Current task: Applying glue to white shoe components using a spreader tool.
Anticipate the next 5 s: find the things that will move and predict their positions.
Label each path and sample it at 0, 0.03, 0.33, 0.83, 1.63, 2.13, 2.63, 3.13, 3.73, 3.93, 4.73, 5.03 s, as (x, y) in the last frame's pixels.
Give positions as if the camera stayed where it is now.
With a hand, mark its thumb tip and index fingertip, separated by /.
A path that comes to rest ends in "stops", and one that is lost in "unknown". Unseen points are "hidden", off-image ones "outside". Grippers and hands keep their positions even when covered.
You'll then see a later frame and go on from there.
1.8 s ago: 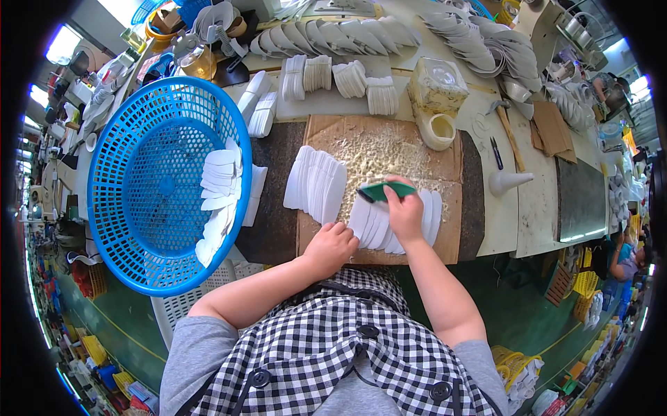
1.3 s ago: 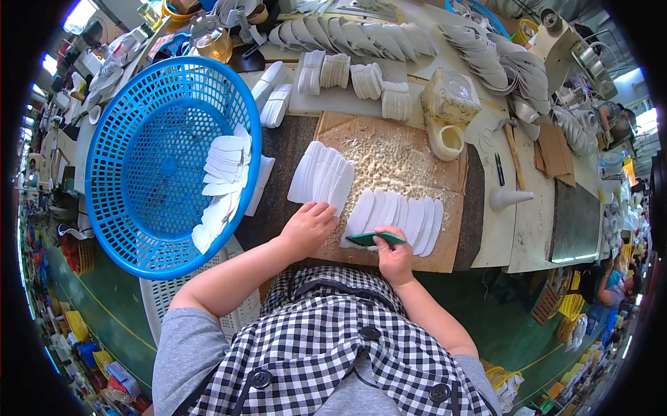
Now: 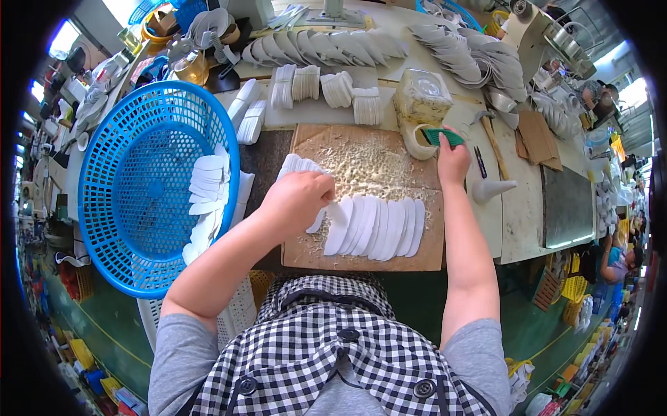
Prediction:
green glue spreader brush: (442, 137) (441, 137) (435, 160) (343, 226) (406, 205) (396, 199) (370, 178) (358, 221) (437, 215) (429, 206) (408, 214) (353, 241)
white oblong shoe piece: hidden hidden hidden hidden hidden (323, 188) (342, 192) (342, 196) (390, 166) (390, 203) stops
white oblong shoe piece: hidden hidden (314, 196) (314, 196) (314, 197) (299, 193) (307, 211) (307, 211) (307, 211) (307, 211) (311, 210) (305, 209)
left hand: (320, 211)/(322, 207) (322, 209)/(324, 205) (320, 251)/(324, 245) (306, 243)/(314, 233) (304, 236)/(312, 224) (302, 230)/(308, 224) (331, 228)/(339, 220) (335, 183)/(342, 169) (374, 188)/(377, 185) (378, 239)/(382, 233) (294, 233)/(304, 215) (311, 233)/(305, 216)
right hand: (443, 136)/(447, 132) (440, 135)/(444, 131) (435, 155)/(438, 149) (345, 223)/(343, 215) (412, 201)/(410, 195) (403, 194)/(401, 188) (373, 171)/(374, 166) (361, 217)/(361, 208) (441, 211)/(442, 205) (431, 203)/(433, 198) (407, 210)/(409, 203) (353, 239)/(352, 234)

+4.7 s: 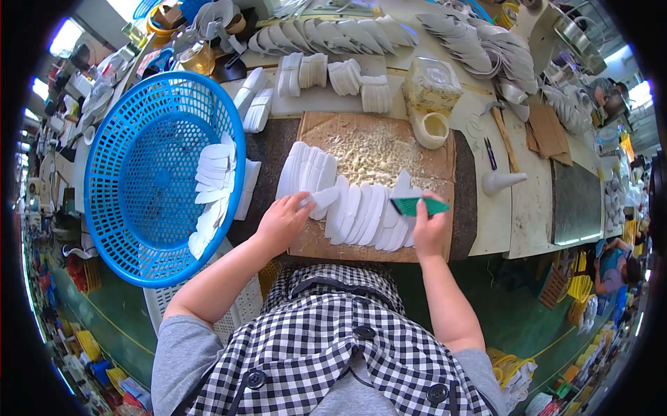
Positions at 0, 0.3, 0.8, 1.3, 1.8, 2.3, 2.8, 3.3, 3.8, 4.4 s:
green glue spreader brush: (419, 206) (362, 232) (346, 221) (433, 182) (454, 131) (416, 179) (420, 208) (421, 184) (347, 180) (356, 243)
white oblong shoe piece: (320, 199) (314, 198) (322, 189) (342, 205) (386, 205) (393, 198) stops
white oblong shoe piece: hidden hidden hidden hidden (325, 184) (325, 184) (325, 184) (329, 185) (335, 197) (337, 209)
left hand: (303, 223)/(313, 204) (320, 223)/(314, 205) (321, 227)/(326, 217) (333, 198)/(341, 184) (388, 210)/(398, 204) (352, 235)/(361, 224) (314, 227)/(323, 215) (323, 229)/(329, 217) (333, 247)/(340, 238) (332, 198)/(330, 184)
right hand: (418, 201)/(420, 195) (362, 230)/(362, 224) (349, 227)/(342, 217) (431, 183)/(432, 175) (455, 127)/(456, 124) (418, 178)/(416, 172) (420, 203)/(422, 197) (422, 181)/(425, 174) (352, 178)/(353, 169) (357, 244)/(356, 236)

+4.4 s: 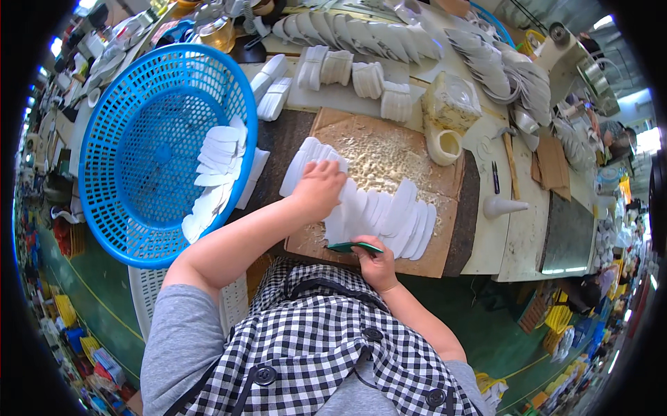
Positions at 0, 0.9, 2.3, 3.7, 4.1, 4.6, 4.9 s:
green glue spreader brush: (354, 248) (395, 227) (435, 188) (387, 188) (345, 245) (397, 242) (403, 186)
white oblong shoe piece: (340, 211) (397, 200) (391, 205) hidden hidden hidden hidden
white oblong shoe piece: hidden (333, 188) (345, 197) (337, 193) (349, 200) (385, 153) (381, 194)
left hand: (336, 199)/(336, 184) (361, 242)/(370, 233) (335, 188)/(356, 174) (313, 195)/(320, 186) (336, 180)/(345, 166) (368, 183)/(371, 180) (368, 231)/(371, 225)
right hand: (355, 248)/(356, 240) (399, 236)/(393, 225) (432, 189)/(434, 180) (386, 187)/(386, 180) (351, 243)/(342, 235) (402, 241)/(400, 233) (402, 190)/(403, 178)

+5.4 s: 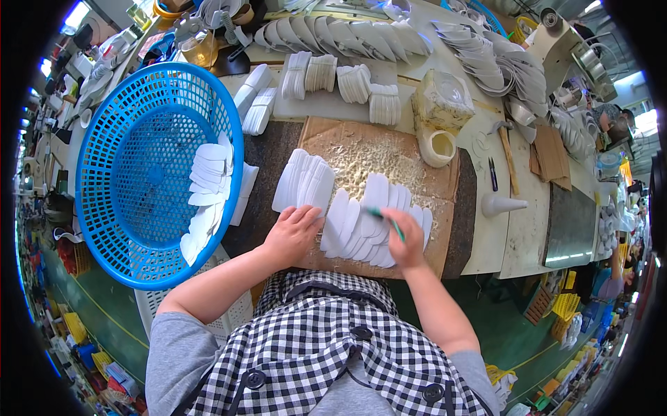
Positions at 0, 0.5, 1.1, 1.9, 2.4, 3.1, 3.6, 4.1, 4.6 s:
green glue spreader brush: (387, 220) (455, 149) (351, 176) (390, 224) (385, 178) (367, 190) (346, 247) (442, 153) (463, 160)
white oblong shoe piece: (322, 191) (322, 191) (330, 199) (334, 204) (369, 206) stops
white oblong shoe piece: hidden hidden hidden hidden (321, 197) (323, 197) (327, 197) (337, 209) (359, 182)
left hand: (310, 237)/(322, 220) (311, 235)/(320, 222) (321, 245)/(329, 235) (331, 190)/(331, 186) (354, 242)/(360, 236) (314, 241)/(324, 229) (331, 243)/(334, 233) (328, 191)/(332, 175) (351, 206)/(353, 202)
right hand: (391, 222)/(384, 211) (457, 145)/(462, 139) (356, 171)/(356, 163) (388, 222)/(390, 216) (389, 179)/(390, 172) (364, 190)/(365, 180) (339, 244)/(333, 230) (440, 153)/(446, 142) (461, 155)/(466, 151)

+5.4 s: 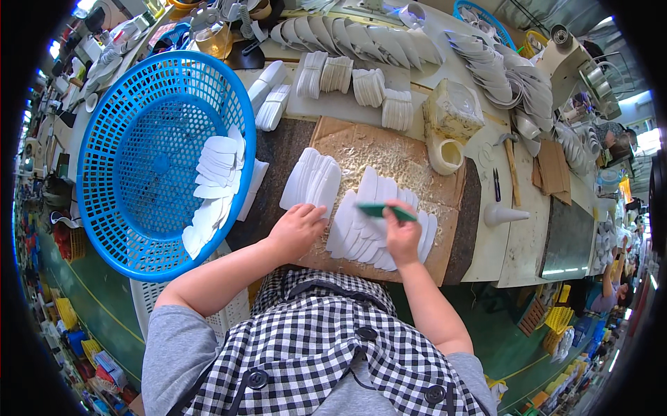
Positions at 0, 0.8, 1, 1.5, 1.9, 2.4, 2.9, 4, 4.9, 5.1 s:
green glue spreader brush: (386, 211) (339, 253) (347, 236) (367, 237) (376, 180) (370, 194) (351, 197) (469, 161) (370, 168) (361, 181)
white oblong shoe piece: (328, 189) (326, 216) (327, 216) (354, 170) (360, 196) (363, 199) (363, 199) (363, 199) hidden hidden
white oblong shoe piece: hidden hidden hidden hidden (330, 186) (330, 186) (334, 199) (352, 200) hidden hidden
white oblong shoe piece: hidden hidden hidden hidden hidden hidden hidden (325, 195) (349, 194) (349, 197)
left hand: (316, 234)/(324, 223) (334, 193)/(340, 183) (330, 187)/(337, 180) (345, 187)/(345, 184) (348, 233)/(353, 224) (315, 232)/(324, 220) (326, 240)/(334, 227) (323, 180)/(324, 164) (339, 223)/(344, 215) (338, 234)/(340, 222)
right hand: (386, 211)/(387, 204) (343, 254)/(336, 247) (344, 245)/(336, 236) (369, 237)/(367, 228) (376, 188)/(373, 172) (374, 203)/(369, 188) (352, 203)/(351, 191) (469, 157)/(473, 151) (373, 163)/(375, 154) (364, 181)/(364, 172)

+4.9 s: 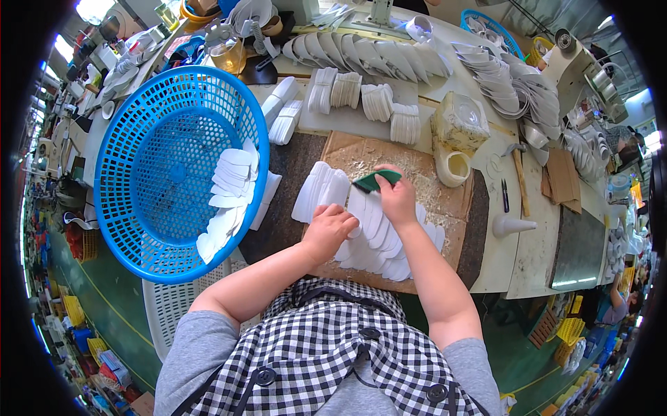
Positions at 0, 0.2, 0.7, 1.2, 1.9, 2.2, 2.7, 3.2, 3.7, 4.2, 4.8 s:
green glue spreader brush: (376, 181) (367, 194) (374, 206) (359, 185) (346, 241) (363, 249) (374, 214) (357, 261) (480, 178) (468, 157) (468, 157)
white oblong shoe piece: (338, 191) (338, 191) (338, 191) (338, 191) (334, 203) (334, 205) (332, 206) (332, 206) (332, 206) (341, 200) (329, 200)
left hand: (347, 234)/(352, 226) (345, 245)/(347, 233) (323, 258)/(321, 249) (330, 253)/(333, 235) (333, 186)/(335, 176) (332, 192)/(332, 186) (337, 264)/(337, 261) (334, 259)/(329, 254) (334, 260)/(337, 256) (326, 225)/(328, 222) (338, 253)/(344, 245)
right hand: (379, 175)/(381, 167) (371, 193)/(370, 185) (377, 206)/(377, 198) (360, 189)/(361, 181) (354, 248)/(344, 238) (368, 249)/(367, 242) (376, 216)/(376, 208) (359, 263)/(355, 254) (480, 174)/(487, 167) (464, 175)/(475, 166) (438, 227)/(441, 219)

